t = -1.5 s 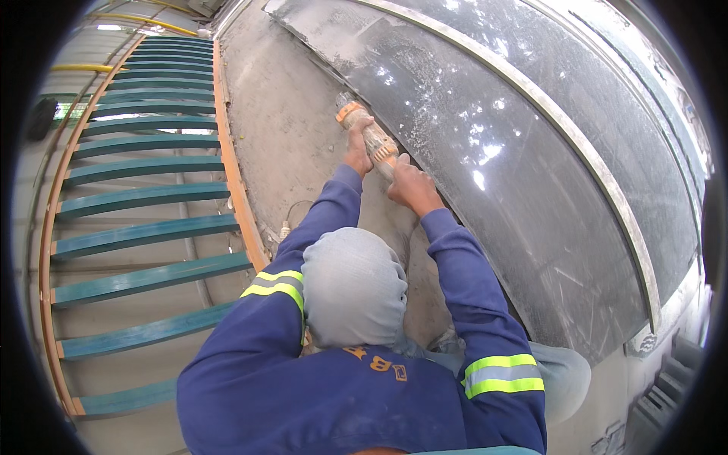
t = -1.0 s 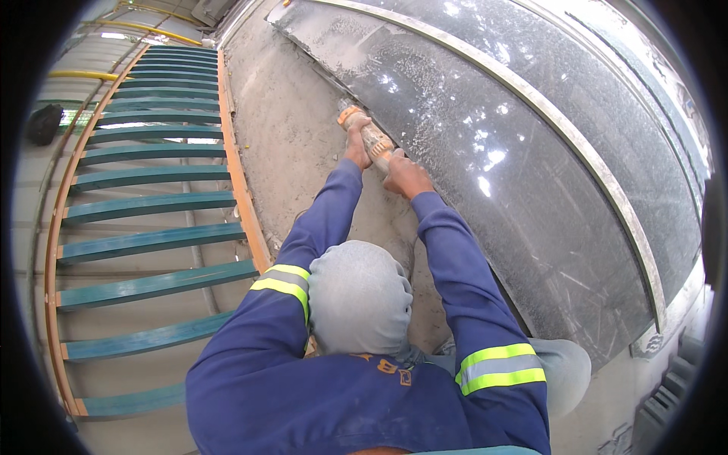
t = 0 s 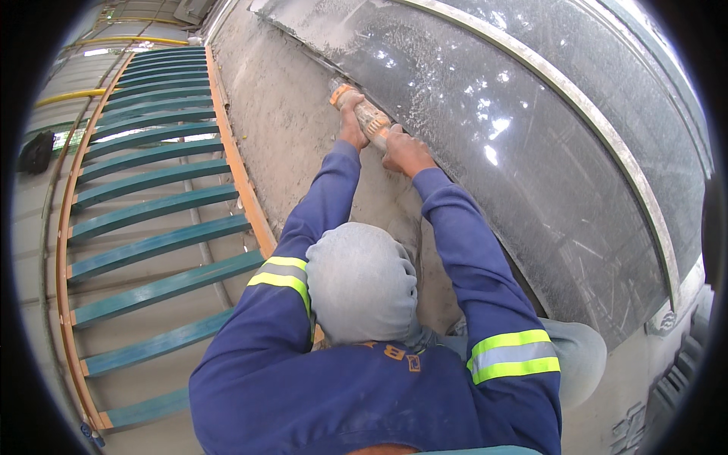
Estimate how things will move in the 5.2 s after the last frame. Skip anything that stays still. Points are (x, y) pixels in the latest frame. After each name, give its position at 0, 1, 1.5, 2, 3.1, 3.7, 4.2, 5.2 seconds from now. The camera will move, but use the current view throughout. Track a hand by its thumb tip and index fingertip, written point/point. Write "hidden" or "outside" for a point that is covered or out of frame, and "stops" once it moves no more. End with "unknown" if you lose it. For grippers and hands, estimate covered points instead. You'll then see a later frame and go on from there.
right hand: (392, 160)/(399, 139) (390, 162)/(399, 139) (404, 174)/(409, 155) (393, 159)/(399, 140) (398, 170)/(404, 148) (403, 169)/(409, 155) (408, 161)/(414, 146) (398, 162)/(404, 152)

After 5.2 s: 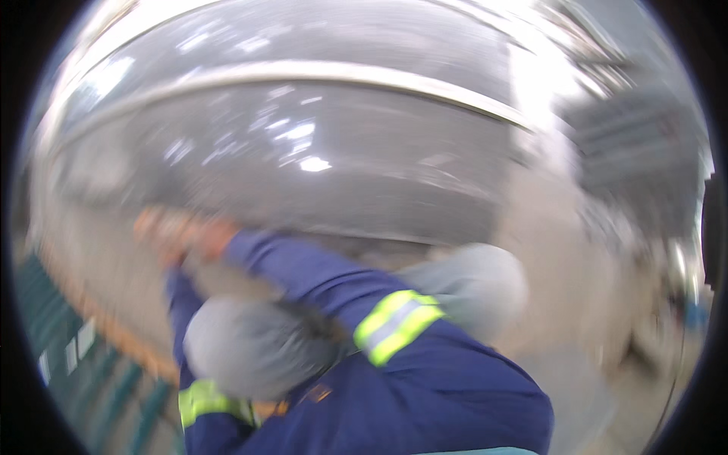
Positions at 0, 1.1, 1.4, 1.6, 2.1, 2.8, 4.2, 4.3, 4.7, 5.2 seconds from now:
orange and gray angle grinder: (173, 229) (174, 228) (172, 228) (180, 220) (170, 214) (177, 220) (167, 225) (171, 229) (184, 234) (171, 231)
right hand: (213, 241)/(213, 230) (213, 238)/(213, 220) (211, 247)/(207, 227) (221, 240)/(221, 221) (210, 238)/(205, 216) (221, 244)/(215, 222) (210, 248)/(206, 226) (208, 252)/(204, 230) (228, 254)/(226, 238) (215, 254)/(208, 233)

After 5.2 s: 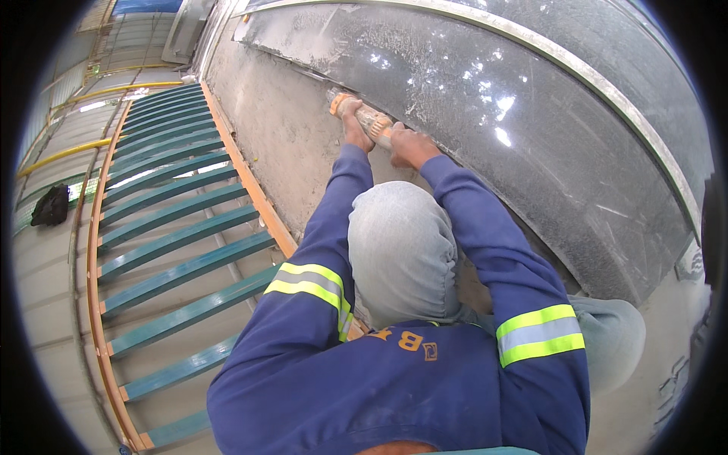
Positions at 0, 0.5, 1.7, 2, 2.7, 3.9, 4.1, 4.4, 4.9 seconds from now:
orange and gray angle grinder: (366, 117) (375, 129) (367, 126) (362, 127) (376, 121) (374, 128) (371, 126) (366, 125) (372, 132)
left hand: (358, 101)/(365, 103) (367, 112)/(374, 114) (362, 111)/(369, 112) (357, 110)/(364, 113) (375, 112)/(383, 117) (368, 113)/(378, 117) (362, 109)/(372, 112) (360, 107)/(367, 110) (368, 117)/(379, 121)
right hand: (400, 157)/(403, 137) (409, 169)/(416, 153) (408, 163)/(410, 147) (400, 158)/(402, 144) (421, 165)/(428, 144) (406, 171)/(416, 154) (405, 166)/(409, 147) (399, 163)/(403, 142) (408, 175)/(416, 158)

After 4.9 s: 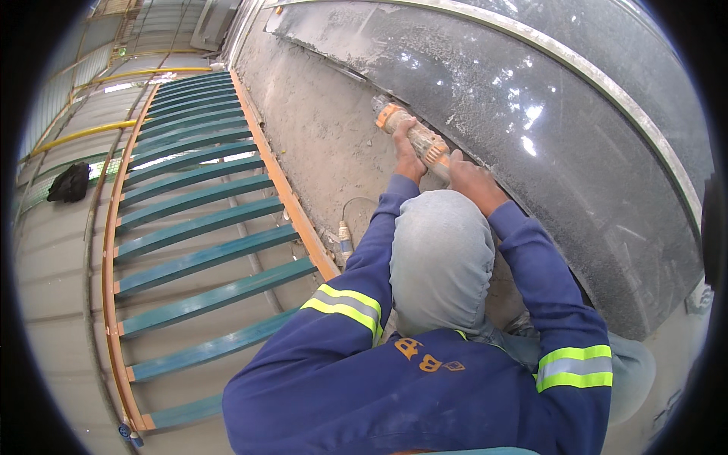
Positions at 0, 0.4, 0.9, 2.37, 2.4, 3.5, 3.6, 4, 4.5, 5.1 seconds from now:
orange and gray angle grinder: (416, 135) (406, 128) (421, 140) (414, 130) (413, 129) (409, 129) (416, 131) (428, 145) (413, 131) (428, 143)
left hand: (412, 119)/(422, 124) (400, 110)/(408, 112) (416, 120)/(424, 124) (406, 112)/(414, 115) (405, 111)/(412, 114) (404, 112)/(410, 114) (406, 113)/(413, 115) (420, 125)/(429, 129) (406, 111)/(413, 115) (421, 124)/(428, 126)
right hand: (450, 184)/(460, 167) (440, 173)/(444, 152) (451, 189)/(464, 171) (446, 178)/(450, 155) (443, 176)/(448, 153) (442, 176)/(447, 154) (445, 178)/(451, 158) (456, 197)/(469, 178) (445, 177)/(449, 155) (463, 195)/(468, 176)

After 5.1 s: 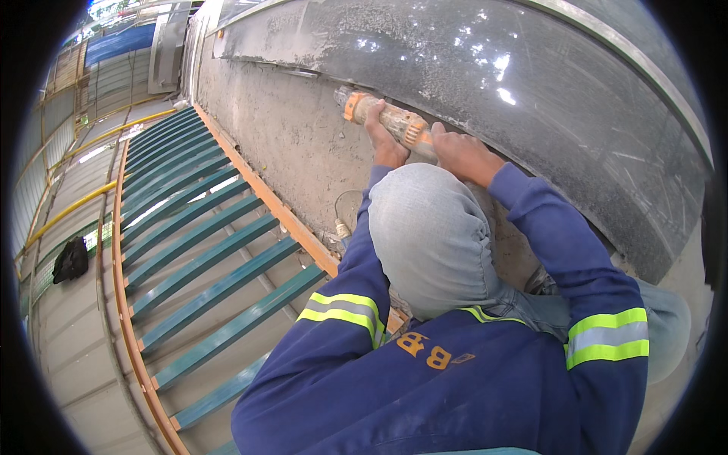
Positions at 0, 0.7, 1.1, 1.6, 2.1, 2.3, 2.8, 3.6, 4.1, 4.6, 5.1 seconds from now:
orange and gray angle grinder: (392, 119) (387, 117) (389, 118) (378, 112) (390, 112) (382, 119) (380, 115) (382, 111) (388, 115) (383, 110) (392, 118)
right hand: (443, 162)/(443, 141) (434, 155)/(440, 136) (438, 155)/(444, 140) (425, 145)/(431, 128) (436, 143)/(445, 133) (421, 153)/(428, 131) (419, 156)/(423, 129) (422, 146)/(430, 127) (438, 154)/(447, 138) (426, 148)/(431, 127) (440, 156)/(448, 142)

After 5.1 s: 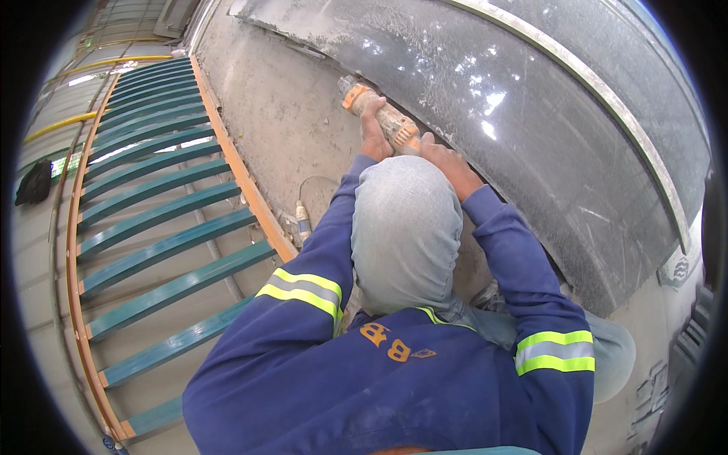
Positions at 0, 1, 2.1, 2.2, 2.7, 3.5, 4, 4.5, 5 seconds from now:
right hand: (420, 161)/(430, 151) (420, 160)/(431, 149) (424, 163)/(433, 151) (423, 162)/(432, 150) (410, 156)/(421, 140) (413, 161)/(421, 141) (424, 160)/(432, 153) (414, 157)/(420, 140) (429, 163)/(435, 155)

